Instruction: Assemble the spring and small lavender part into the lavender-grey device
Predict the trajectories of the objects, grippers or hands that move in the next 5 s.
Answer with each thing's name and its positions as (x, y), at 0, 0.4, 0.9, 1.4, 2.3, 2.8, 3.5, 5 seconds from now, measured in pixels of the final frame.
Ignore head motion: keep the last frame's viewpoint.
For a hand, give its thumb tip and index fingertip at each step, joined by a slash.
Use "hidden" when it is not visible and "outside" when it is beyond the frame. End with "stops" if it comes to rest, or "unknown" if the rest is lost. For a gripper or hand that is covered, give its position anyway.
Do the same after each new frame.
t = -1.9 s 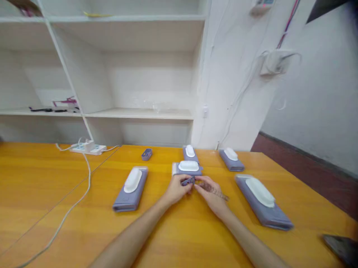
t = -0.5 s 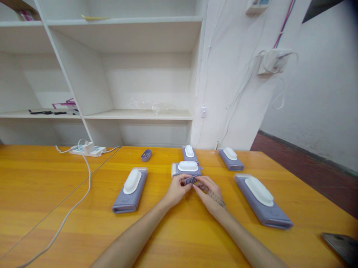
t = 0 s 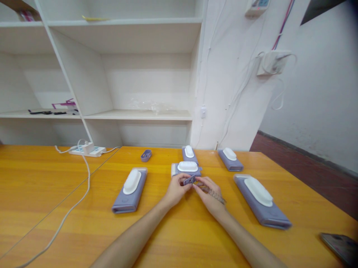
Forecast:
metal coil spring: (210, 192) (210, 192) (210, 192) (205, 179) (204, 179) (203, 179) (206, 181) (192, 168)

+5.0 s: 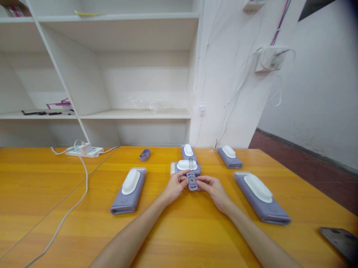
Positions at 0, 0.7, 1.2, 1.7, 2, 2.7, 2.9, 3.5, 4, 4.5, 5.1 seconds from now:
metal coil spring: (191, 166) (189, 167) (201, 175) (197, 173) (196, 172) (196, 170) (196, 171) (197, 170) (199, 175) (193, 171) (199, 171)
left hand: (193, 180)/(193, 172) (192, 180)/(193, 172) (193, 182)/(193, 172) (194, 183)/(194, 172) (194, 183)/(193, 171) (193, 184)/(194, 174) (194, 184)/(196, 175) (194, 183)/(196, 176) (193, 186)/(197, 178) (192, 184)/(195, 174) (192, 185)/(194, 173)
right hand: (199, 182)/(195, 180) (199, 180)/(194, 179) (198, 182)/(195, 182) (197, 183)/(195, 182) (198, 182)/(195, 179) (196, 183)/(195, 183) (196, 183)/(195, 184) (196, 183)/(198, 188) stops

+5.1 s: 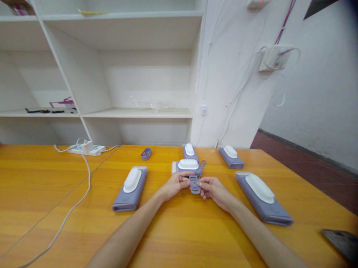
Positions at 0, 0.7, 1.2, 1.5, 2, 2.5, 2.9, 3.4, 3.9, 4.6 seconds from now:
metal coil spring: (200, 170) (197, 169) (199, 171) (196, 199) (202, 170) (198, 170) (196, 169) (195, 168) stops
left hand: (192, 184)/(195, 173) (192, 183)/(194, 173) (191, 178)/(193, 173) (191, 177)/(191, 175) (190, 175)/(190, 171) (191, 176)/(192, 175) (189, 175)/(189, 169) (189, 176)/(189, 169) (189, 176)/(189, 169) (186, 175)/(189, 175)
right hand: (198, 183)/(197, 187) (199, 181)/(197, 183) (193, 187)/(192, 178) (195, 186)/(196, 178) (195, 185)/(194, 177) (196, 186)/(196, 177) (196, 184)/(195, 177) (196, 185)/(195, 177) (195, 185)/(195, 177) (211, 175)/(224, 164)

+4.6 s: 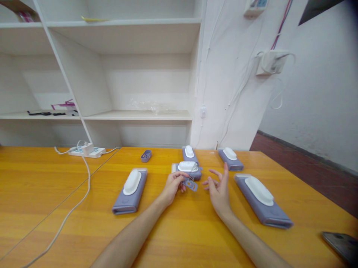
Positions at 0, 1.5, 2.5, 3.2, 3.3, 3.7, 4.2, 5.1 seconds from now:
metal coil spring: (194, 173) (211, 195) (220, 178) (217, 185) (218, 186) (212, 189) stops
small flat lavender plate: (191, 185) (218, 208) (235, 177) (236, 189) (235, 192) (229, 194) (228, 192) (227, 188)
hollow lavender end cap: (146, 156) (151, 154) (186, 170) (189, 183) (189, 182) (190, 183) (191, 184) (192, 186)
left hand: (186, 177)/(188, 177) (153, 160)/(149, 158) (185, 167)/(184, 163) (187, 172)/(191, 171) (187, 172)/(190, 170) (187, 174)/(191, 171) (189, 175)/(192, 172) (191, 179)/(192, 175)
right hand: (211, 177)/(224, 166) (199, 182)/(196, 182) (205, 176)/(204, 179) (201, 179)/(201, 180) (200, 180)/(199, 180) (196, 184)/(195, 181) (195, 184)/(194, 183) (195, 186)/(196, 193)

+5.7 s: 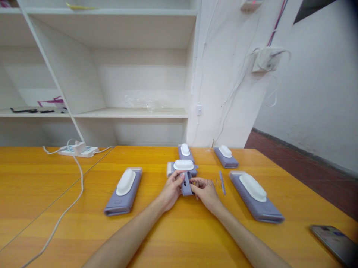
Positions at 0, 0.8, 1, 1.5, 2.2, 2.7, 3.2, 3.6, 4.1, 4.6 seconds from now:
metal coil spring: (207, 183) (206, 187) (209, 183) (207, 177) (207, 179) (188, 165) (199, 162) (204, 166) (207, 159) (204, 166)
small flat lavender plate: (223, 183) (221, 188) (224, 183) (220, 172) (219, 173) (187, 154) (190, 152) (193, 157) (199, 152) (193, 161)
hollow lavender end cap: (187, 184) (185, 186) (187, 187) (190, 186) (190, 187) (190, 180) (210, 177) (217, 178) (220, 176) (220, 176)
lavender-grey device with white oval top: (182, 168) (182, 168) (182, 168) (182, 168) (182, 168) (182, 168) (182, 168) (183, 171) (178, 163) (175, 163)
left hand: (184, 176)/(186, 173) (186, 179)/(186, 175) (186, 178)/(186, 177) (187, 180)/(185, 175) (187, 181)/(187, 175) (187, 180)/(185, 174) (188, 184)/(184, 176) (183, 181)/(174, 164) (177, 174)/(169, 162) (175, 173)/(165, 160)
right hand: (190, 183)/(188, 184) (190, 187)/(189, 192) (190, 186)/(189, 185) (196, 180)/(195, 183) (195, 183)/(193, 183) (195, 180)/(196, 172) (215, 172)/(214, 167) (221, 172)/(223, 169) (226, 171)/(223, 173) (226, 171)/(224, 174)

